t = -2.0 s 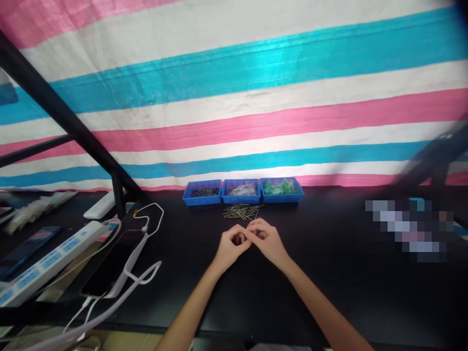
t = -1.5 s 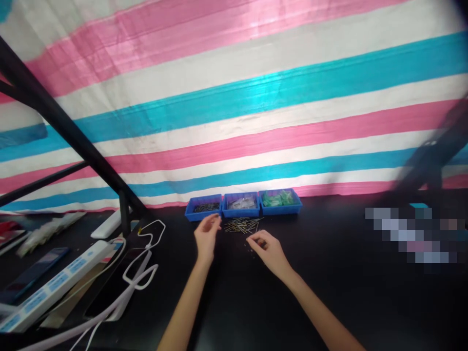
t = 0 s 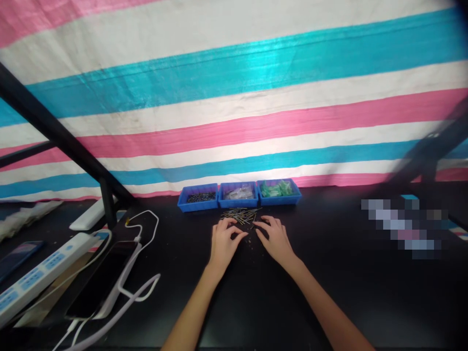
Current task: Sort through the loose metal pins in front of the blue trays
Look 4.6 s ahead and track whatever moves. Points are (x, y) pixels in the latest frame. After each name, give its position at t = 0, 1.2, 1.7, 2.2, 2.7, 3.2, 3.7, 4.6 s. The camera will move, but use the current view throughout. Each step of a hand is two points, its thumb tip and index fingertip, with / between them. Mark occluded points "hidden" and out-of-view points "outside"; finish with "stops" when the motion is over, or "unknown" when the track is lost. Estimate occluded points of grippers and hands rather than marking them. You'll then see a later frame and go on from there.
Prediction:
thin metal pin: hidden (248, 226) (246, 226) (248, 227) (248, 230) (208, 209) hidden hidden
left hand: (245, 233)/(243, 235) (247, 230)/(246, 227) (246, 229)/(246, 230) (246, 230)/(247, 230) (249, 235)/(249, 234) (209, 209)/(205, 205) (209, 206)/(205, 198) (231, 227)/(232, 229)
right hand: (259, 230)/(254, 223) (255, 229)/(254, 229) (250, 233)/(249, 232) (252, 229)/(251, 227) (252, 230)/(250, 230) (255, 225)/(252, 227) (256, 225)/(253, 228) (257, 225)/(257, 227)

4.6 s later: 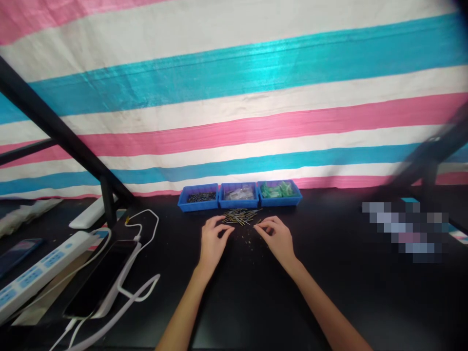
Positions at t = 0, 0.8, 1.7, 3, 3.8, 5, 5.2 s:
right hand: (257, 226)/(257, 228) (255, 228)/(255, 228) (258, 226)/(251, 229) (269, 222)/(267, 224) (275, 216)/(261, 212) (267, 221)/(262, 221) (266, 221)/(262, 221)

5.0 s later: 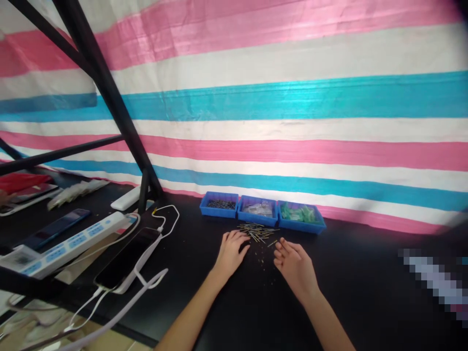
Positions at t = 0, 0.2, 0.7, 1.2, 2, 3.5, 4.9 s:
left hand: (249, 245)/(252, 240) (248, 245)/(253, 243) (249, 244)/(249, 245) (245, 238)/(248, 240) (249, 242)/(248, 243) (246, 245)/(243, 245) (246, 238)/(245, 239)
right hand: (286, 242)/(281, 241) (285, 242)/(281, 241) (286, 240)/(283, 240) (285, 241)/(283, 241) (284, 241)/(283, 241) (279, 242)/(272, 241) (274, 244)/(269, 243)

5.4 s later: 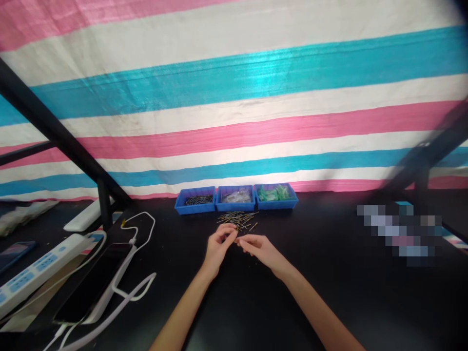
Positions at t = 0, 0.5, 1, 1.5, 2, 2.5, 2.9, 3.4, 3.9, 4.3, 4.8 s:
thin metal pin: (237, 237) (241, 233) (240, 232) (244, 235) (212, 213) hidden hidden hidden hidden hidden hidden
left hand: (236, 233)/(237, 235) (240, 235)/(240, 237) (238, 234)/(240, 235) (246, 243)/(247, 242) (213, 216)/(209, 210) (216, 214)/(214, 208) (221, 228)/(221, 230) (222, 230)/(220, 233) (221, 229)/(219, 229) (220, 232)/(220, 232) (226, 229)/(226, 230)
right hand: (242, 242)/(236, 246) (242, 241)/(238, 242) (245, 236)/(242, 238) (245, 235)/(244, 237) (247, 232)/(245, 232) (247, 233)/(245, 232) (246, 234)/(244, 234) stops

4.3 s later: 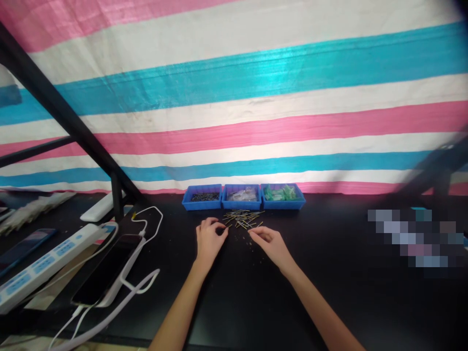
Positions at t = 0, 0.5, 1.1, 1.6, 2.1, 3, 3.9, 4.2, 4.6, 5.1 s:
thin metal pin: (229, 226) (234, 224) (248, 231) (248, 233) (248, 232) hidden hidden hidden hidden hidden
thin metal pin: hidden hidden hidden hidden hidden hidden hidden hidden (229, 222) (246, 227)
left hand: (226, 229)/(225, 229) (232, 226)/(232, 227) (247, 236)/(247, 233) (248, 238)/(249, 234) (248, 238)/(249, 236) (213, 199)/(206, 191) (228, 222)/(228, 224) (228, 225)/(229, 221) (226, 223)/(227, 223) (241, 228)/(242, 228)

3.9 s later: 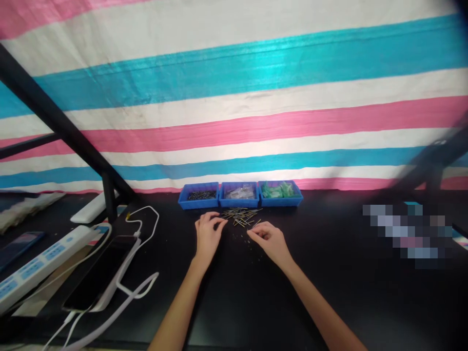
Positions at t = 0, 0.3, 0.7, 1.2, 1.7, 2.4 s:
thin metal pin: hidden hidden (226, 220) (244, 225) (248, 227) (234, 218)
left hand: (225, 221)/(225, 222) (226, 224)/(226, 220) (224, 222)/(225, 222) (239, 226)/(240, 226) (245, 231)/(246, 230) (233, 221)/(230, 215)
right hand: (250, 232)/(250, 235) (249, 233)/(250, 236) (249, 233)/(249, 235) (252, 230)/(249, 226) (252, 229)/(249, 230) (260, 224)/(256, 223)

